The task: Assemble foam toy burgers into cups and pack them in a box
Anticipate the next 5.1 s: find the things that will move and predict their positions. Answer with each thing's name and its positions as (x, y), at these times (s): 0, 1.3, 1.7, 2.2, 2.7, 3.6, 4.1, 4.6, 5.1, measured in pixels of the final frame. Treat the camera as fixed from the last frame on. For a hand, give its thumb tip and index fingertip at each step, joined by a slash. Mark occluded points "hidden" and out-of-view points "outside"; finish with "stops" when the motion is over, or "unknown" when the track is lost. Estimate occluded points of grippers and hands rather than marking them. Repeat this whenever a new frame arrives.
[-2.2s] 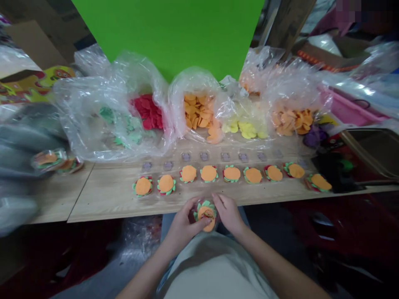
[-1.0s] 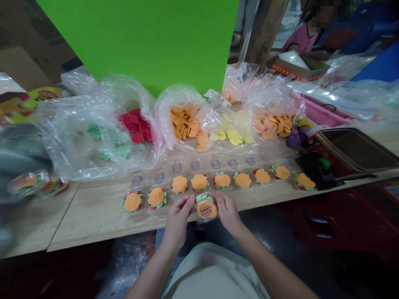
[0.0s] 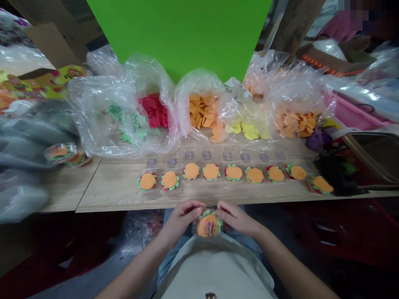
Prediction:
foam toy burger in clear plastic cup: (209, 225) (210, 205) (214, 196) (211, 208) (206, 233) (210, 239) (204, 240) (208, 230) (210, 207)
left hand: (202, 211)/(204, 209) (214, 202)/(207, 190) (217, 196)/(208, 186) (210, 204)/(206, 190) (201, 219)/(204, 220) (204, 218)/(206, 220) (198, 224)/(199, 227) (193, 221)/(198, 216) (210, 213)/(207, 196)
right hand: (220, 212)/(223, 220) (219, 184)/(220, 194) (225, 181)/(222, 191) (221, 192)/(224, 202) (211, 218)/(218, 223) (212, 222)/(223, 231) (210, 226)/(216, 233) (219, 219)/(222, 229) (223, 200)/(224, 206)

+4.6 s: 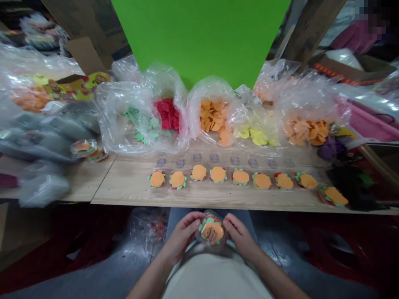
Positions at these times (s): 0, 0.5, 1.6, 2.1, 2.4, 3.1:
foam toy burger in clear plastic cup: (212, 230) (216, 206) (264, 188) (267, 179) (252, 162) (194, 166)
left hand: (198, 219)/(203, 215) (216, 211)/(213, 195) (264, 187)/(253, 172) (266, 178)/(260, 169) (251, 160)/(246, 154) (192, 169)/(188, 161)
right hand: (223, 220)/(226, 231) (228, 200)/(229, 207) (397, 194)/(391, 198) (389, 207)/(379, 209) (369, 208)/(358, 211) (210, 181)/(214, 162)

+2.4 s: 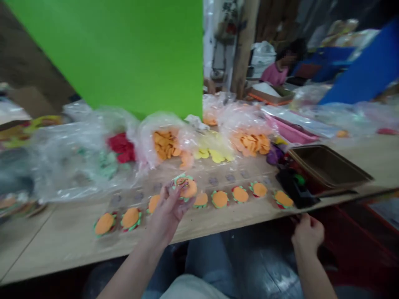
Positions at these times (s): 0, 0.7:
foam toy burger in clear plastic cup: (185, 187) (126, 204)
left hand: (182, 185)/(181, 179) (116, 209)/(118, 201)
right hand: (303, 203)/(299, 207) (144, 217)/(152, 193)

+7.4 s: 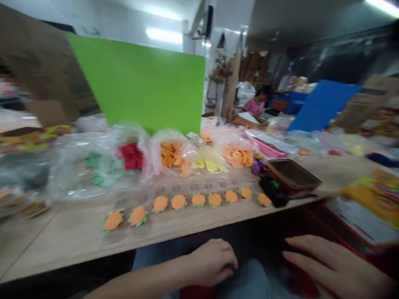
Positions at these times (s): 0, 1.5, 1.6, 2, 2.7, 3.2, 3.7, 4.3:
foam toy burger in clear plastic cup: (113, 221) (38, 254) (50, 258) (106, 228) (151, 285) (157, 277) (165, 227) (174, 210)
left hand: (232, 279)/(239, 274) (52, 249)/(56, 256) (57, 249)/(61, 257) (111, 227)/(120, 226) (148, 278)/(148, 282) (156, 260)/(155, 267) (168, 229)/(168, 222) (175, 214)/(167, 204)
right hand: (291, 265)/(270, 252) (107, 210)/(107, 213) (106, 210)/(105, 211) (124, 260)/(111, 242) (167, 268)/(174, 279) (165, 255)/(175, 268) (175, 210)/(177, 223) (190, 204)/(183, 209)

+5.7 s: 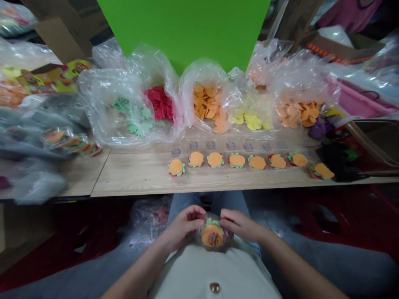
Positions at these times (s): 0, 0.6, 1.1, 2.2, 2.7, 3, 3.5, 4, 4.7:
foam toy burger in clear plastic cup: (213, 234) (218, 249) (217, 254) (222, 255) (221, 233) (219, 197) (220, 175) (211, 235) (217, 238)
left hand: (206, 221)/(208, 214) (219, 236)/(223, 237) (219, 244)/(222, 244) (226, 243)/(226, 246) (219, 213)/(223, 211) (216, 188)/(219, 179) (213, 174)/(209, 164) (215, 243)/(216, 231) (220, 243)/(221, 241)
right hand: (219, 221)/(224, 227) (228, 243)/(230, 247) (227, 252)/(228, 253) (233, 253)/(235, 256) (235, 227)/(237, 236) (236, 192)/(235, 201) (233, 188)/(227, 193) (221, 238)/(221, 238) (225, 246)/(223, 247)

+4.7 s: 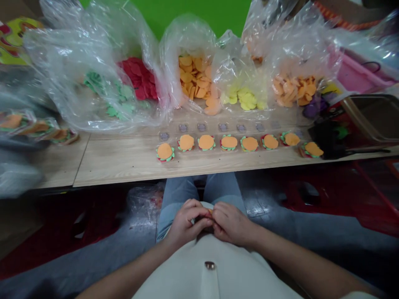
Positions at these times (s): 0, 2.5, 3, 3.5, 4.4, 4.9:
foam toy burger in clear plastic cup: (208, 218) (200, 111) (229, 130) (296, 126) (335, 131) (331, 132)
left hand: (210, 222)/(211, 220) (183, 98)/(199, 96) (225, 127)/(222, 119) (291, 125)/(290, 121) (336, 128)/(331, 130) (330, 133)/(326, 131)

